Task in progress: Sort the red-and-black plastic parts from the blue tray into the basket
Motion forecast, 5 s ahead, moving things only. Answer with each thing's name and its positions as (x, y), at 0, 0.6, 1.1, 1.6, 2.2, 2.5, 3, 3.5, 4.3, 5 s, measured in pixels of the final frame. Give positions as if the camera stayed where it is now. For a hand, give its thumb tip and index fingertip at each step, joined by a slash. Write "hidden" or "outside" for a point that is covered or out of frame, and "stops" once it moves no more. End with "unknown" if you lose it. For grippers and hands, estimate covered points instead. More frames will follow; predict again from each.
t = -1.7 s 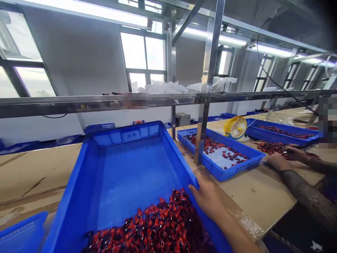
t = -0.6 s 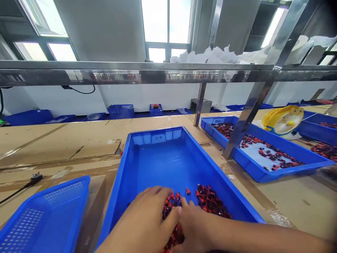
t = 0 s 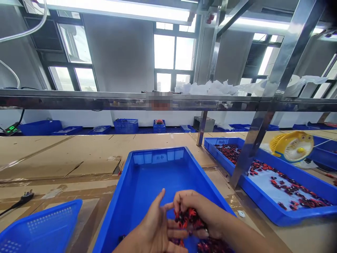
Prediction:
handful of red-and-black plastic parts: (189, 222) (174, 210) (184, 218) (170, 198) (168, 197) (166, 197) (168, 198) (169, 199) (171, 205) (166, 205)
left hand: (166, 187)/(180, 203) (174, 196)/(184, 206) (186, 207)/(189, 216) (173, 184)/(175, 189) (176, 188)/(179, 194) (176, 190)/(176, 191) unknown
right hand: (176, 209)/(173, 215) (179, 200)/(173, 193) (177, 213)/(184, 212) (188, 187)/(184, 177) (184, 199)/(182, 193) (186, 201)/(184, 197) (268, 179)/(271, 180) (195, 188)/(194, 183) (180, 200)/(177, 196) (187, 180)/(189, 193)

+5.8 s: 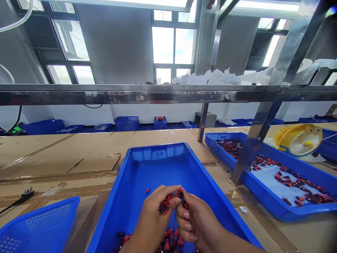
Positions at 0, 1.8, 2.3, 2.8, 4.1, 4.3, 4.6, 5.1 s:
handful of red-and-black plastic parts: (171, 202) hidden (167, 201) (169, 202) (177, 214) (177, 216) (175, 210) (174, 207)
right hand: (182, 187)/(178, 201) (167, 207)/(169, 194) (173, 203)/(171, 198) (178, 199)/(175, 195) (182, 214)/(178, 212) (181, 218)/(176, 213) (181, 209)/(178, 207) (177, 202)/(182, 190)

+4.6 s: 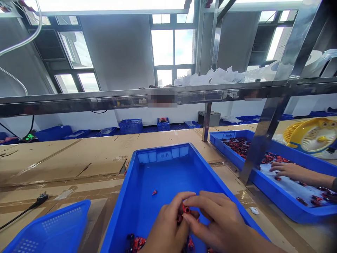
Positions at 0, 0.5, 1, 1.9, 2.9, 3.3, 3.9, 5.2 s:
handful of red-and-black plastic parts: (184, 212) (183, 209) (183, 207) (188, 208) (188, 206) (187, 206) (178, 223) (175, 206)
left hand: (194, 214)/(195, 198) (184, 190)/(190, 196) (189, 204)/(187, 185) (186, 201)/(186, 184) (187, 203)/(184, 183) (172, 183)/(184, 190) (175, 186)/(194, 213) (171, 181)/(175, 201)
right hand: (190, 211)/(187, 209) (186, 203)/(190, 192) (194, 179)/(197, 200) (193, 184)/(204, 204) (194, 185)/(195, 195) (193, 174)/(190, 186) (176, 235)/(174, 221) (196, 180)/(199, 188)

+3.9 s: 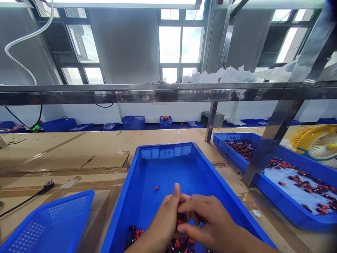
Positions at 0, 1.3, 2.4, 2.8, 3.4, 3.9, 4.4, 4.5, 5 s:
handful of red-and-black plastic parts: (182, 218) (181, 201) (197, 193) (190, 199) (218, 210) (219, 184) (201, 215) (200, 218) (205, 194)
left hand: (180, 182)/(197, 210) (177, 176)/(180, 196) (193, 197)/(183, 179) (188, 198)/(177, 169) (190, 210)/(186, 189) (191, 205)/(188, 183) (193, 202)/(192, 177) (193, 199)/(190, 175) (195, 204)/(192, 207)
right hand: (179, 229)/(178, 215) (202, 177)/(204, 186) (200, 169)/(195, 177) (193, 202)/(183, 188) (202, 213)/(198, 203) (204, 184)/(201, 183) (184, 182)/(180, 202) (183, 183)/(180, 203) (192, 174)/(192, 187)

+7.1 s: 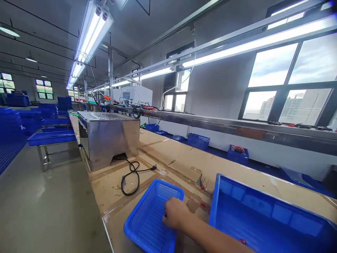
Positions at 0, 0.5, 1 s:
handful of red-and-black plastic parts: (173, 214) (177, 216) (183, 217)

